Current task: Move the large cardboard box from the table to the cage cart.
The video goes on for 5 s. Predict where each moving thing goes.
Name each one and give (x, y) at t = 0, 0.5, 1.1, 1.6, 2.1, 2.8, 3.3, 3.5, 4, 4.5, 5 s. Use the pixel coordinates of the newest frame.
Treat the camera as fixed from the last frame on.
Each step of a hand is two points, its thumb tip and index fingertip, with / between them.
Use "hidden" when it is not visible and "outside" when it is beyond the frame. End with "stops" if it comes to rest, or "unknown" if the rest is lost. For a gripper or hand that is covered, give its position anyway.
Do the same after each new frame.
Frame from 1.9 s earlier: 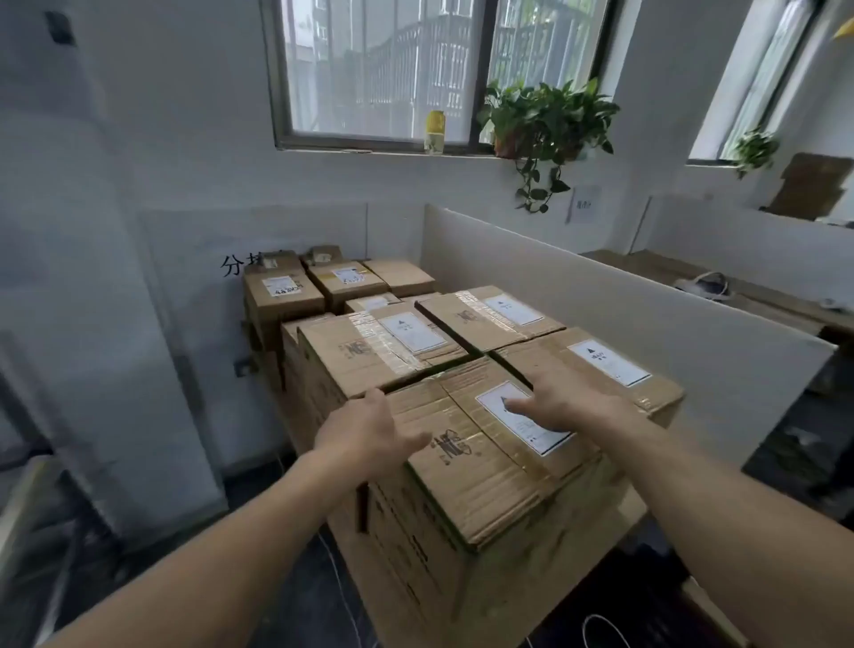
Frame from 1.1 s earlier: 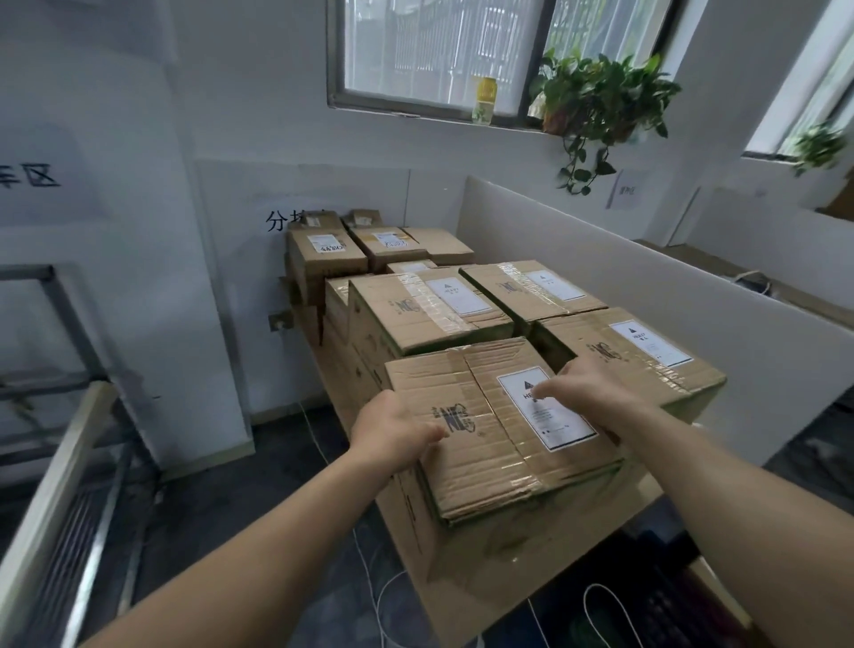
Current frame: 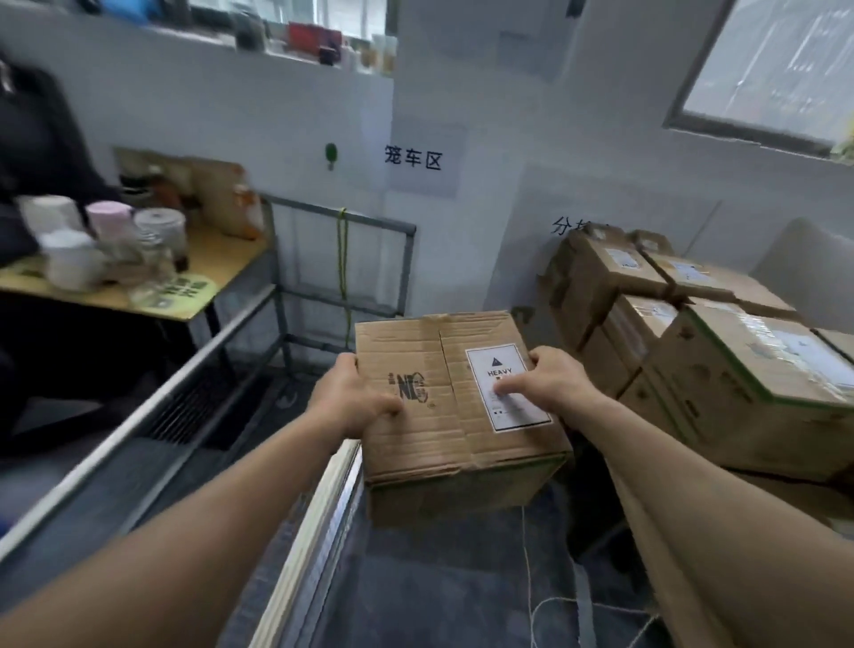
large cardboard box with HEAVY label: (456, 412) (288, 389) (174, 462) (173, 530) (185, 608) outside outside stops
left hand: (404, 404)/(370, 368) (221, 388)/(173, 363) (102, 488)/(25, 499) (85, 575)/(22, 586) (125, 644)/outside outside (116, 622)/(58, 647) (116, 562)/(68, 573) (216, 374)/(181, 363) (428, 311)/(402, 295) (587, 313)/(557, 291)
right hand: (488, 387)/(514, 373) (297, 343)/(312, 322) (172, 409)/(180, 379) (152, 485)/(152, 452) (170, 552)/(166, 530) (162, 600)/(154, 576) (158, 571)/(150, 547) (154, 524)/(153, 495) (238, 366)/(257, 354) (445, 312)/(461, 307) (595, 313)/(608, 305)

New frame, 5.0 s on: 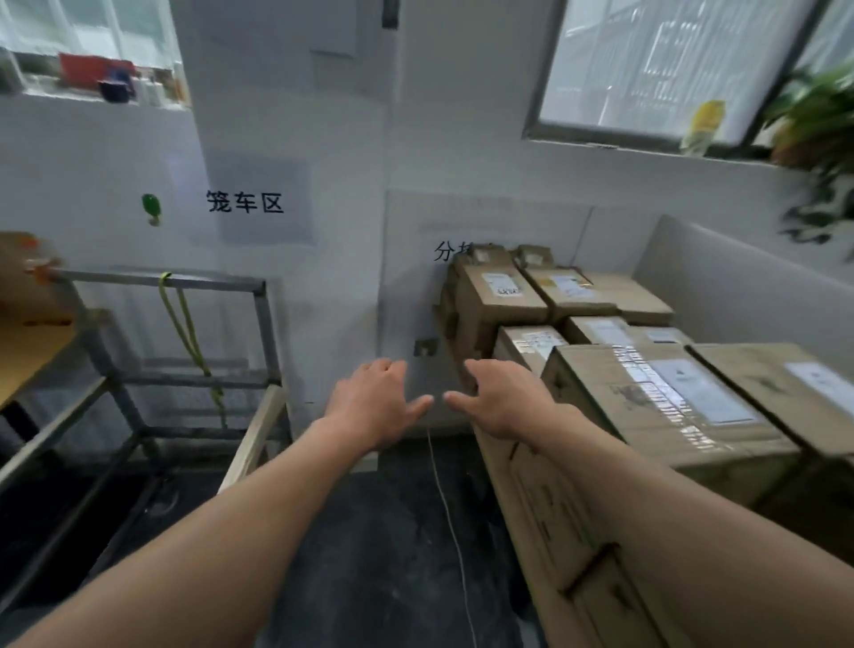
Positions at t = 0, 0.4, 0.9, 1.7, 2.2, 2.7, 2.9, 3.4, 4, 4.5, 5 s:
large cardboard box with HEAVY label and shiny tape: (660, 428) (660, 428) (677, 431) (665, 429) (502, 411) (201, 409) (92, 431) outside outside outside outside
left hand: (431, 393)/(399, 363) (548, 407)/(516, 387) (622, 409)/(579, 400) (589, 393)/(565, 392) (436, 384)/(412, 386) (176, 406)/(133, 405) (68, 438)/(31, 430) outside outside outside outside
right hand: (441, 392)/(463, 370) (586, 404)/(609, 394) (721, 422)/(748, 431) (661, 388)/(700, 403) (511, 361)/(541, 371) (279, 370)/(313, 363) (185, 393)/(222, 376) outside/(38, 448) (23, 565)/(37, 524) (61, 636)/(62, 602) outside/(59, 646)

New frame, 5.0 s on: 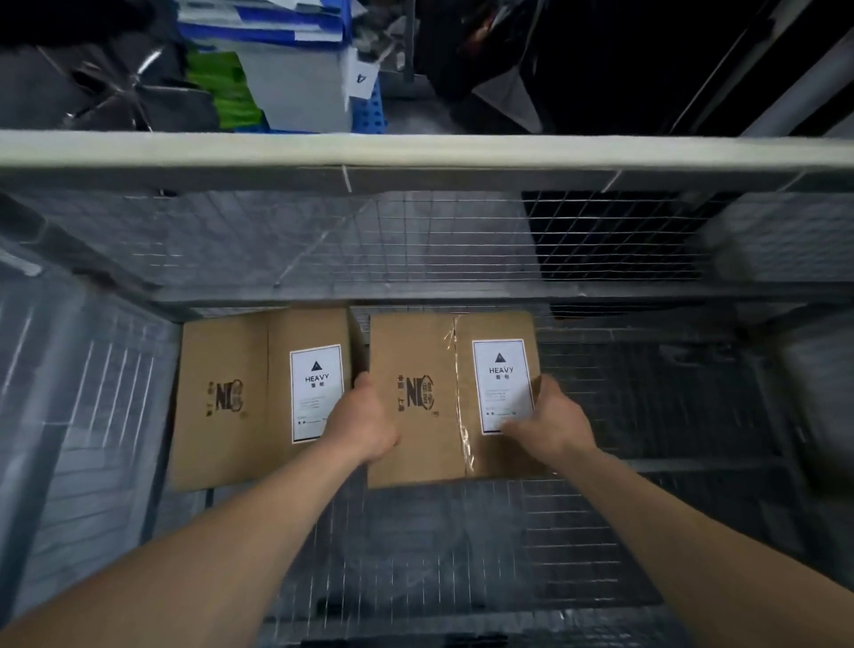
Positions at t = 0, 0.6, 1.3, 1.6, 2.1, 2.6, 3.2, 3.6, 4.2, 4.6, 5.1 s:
large cardboard box with HEAVY label and shiny tape: (456, 397) (437, 376) (451, 380) stops
left hand: (388, 434)/(372, 391) (411, 413)/(378, 362) unknown
right hand: (506, 424)/(533, 393) (476, 419)/(497, 369) unknown

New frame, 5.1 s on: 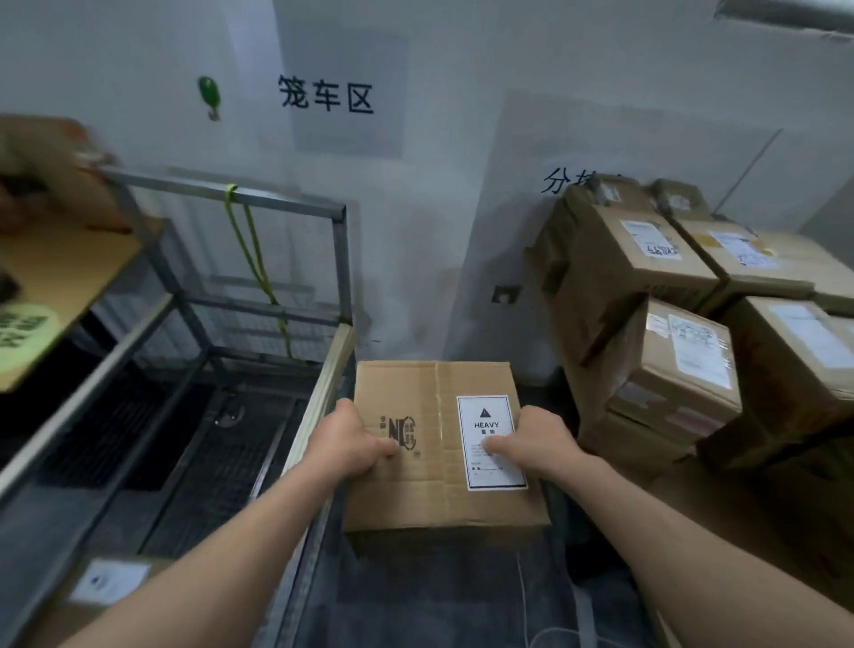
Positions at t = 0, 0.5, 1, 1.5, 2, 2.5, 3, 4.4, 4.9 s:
large cardboard box with HEAVY label: (444, 452) (319, 413) (197, 414) (199, 449) (192, 484) (180, 498) stops
left hand: (399, 443)/(359, 418) (256, 431)/(210, 410) (154, 445)/(110, 452) (174, 486)/(131, 498) (176, 524)/(148, 532) (180, 526)/(143, 539) (170, 488)/(131, 501) (443, 326)/(413, 297) (698, 484)/(655, 433)
right hand: (481, 441)/(502, 434) (339, 402)/(352, 367) (224, 385)/(231, 355) (210, 419)/(204, 396) (208, 461)/(203, 442) (207, 478)/(192, 456) (196, 456)/(188, 443) (474, 317)/(503, 291) (765, 478)/(783, 463)

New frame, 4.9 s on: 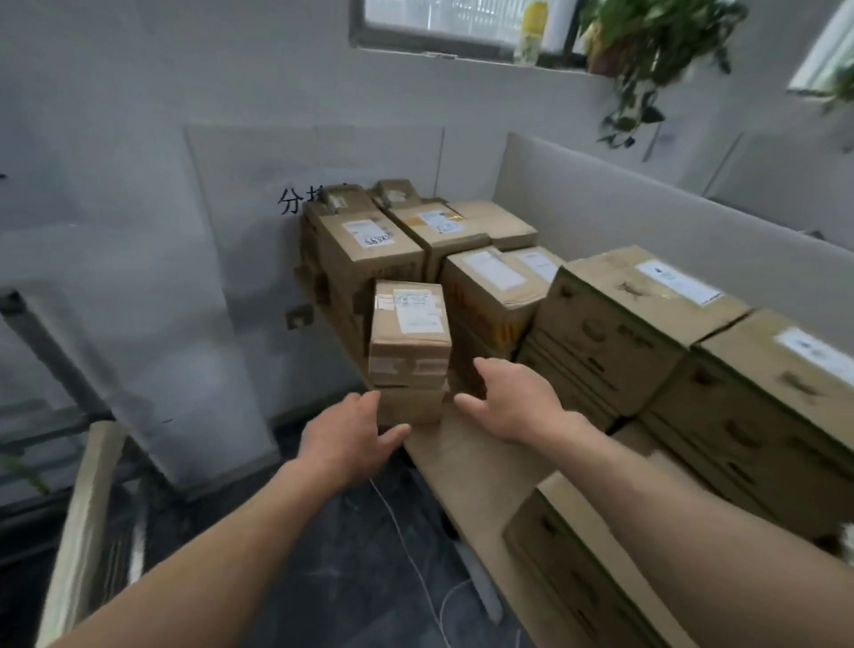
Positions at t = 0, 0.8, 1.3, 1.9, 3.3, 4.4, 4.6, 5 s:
large cardboard box with HEAVY label: (607, 561) (667, 548) (627, 552) (417, 560) outside outside outside outside
left hand: (412, 420)/(383, 393) (605, 547)/(588, 490) (531, 521)/(484, 472) (358, 551)/(313, 507) outside outside outside outside
right hand: (451, 392)/(466, 374) (657, 508)/(670, 481) (626, 511)/(654, 494) (461, 537)/(474, 514) outside outside outside outside

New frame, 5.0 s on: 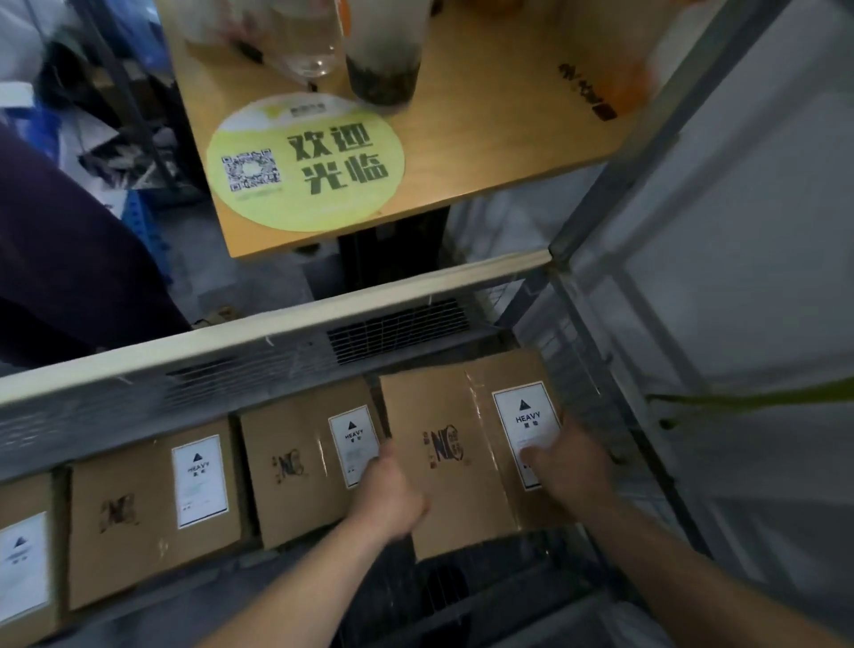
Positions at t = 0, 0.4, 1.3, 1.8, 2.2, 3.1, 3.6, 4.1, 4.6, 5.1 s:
large cardboard box with HEAVY label: (480, 450) (457, 423) (443, 411) (444, 445) (444, 445) (444, 445) (444, 445) hidden hidden hidden
left hand: (420, 501)/(406, 447) (414, 465)/(402, 426) (423, 445)/(402, 413) (445, 496)/(414, 406) outside/(620, 509) unknown
right hand: (520, 455)/(549, 427) (496, 432)/(515, 404) (485, 439)/(490, 413) (503, 475)/(542, 423) outside unknown

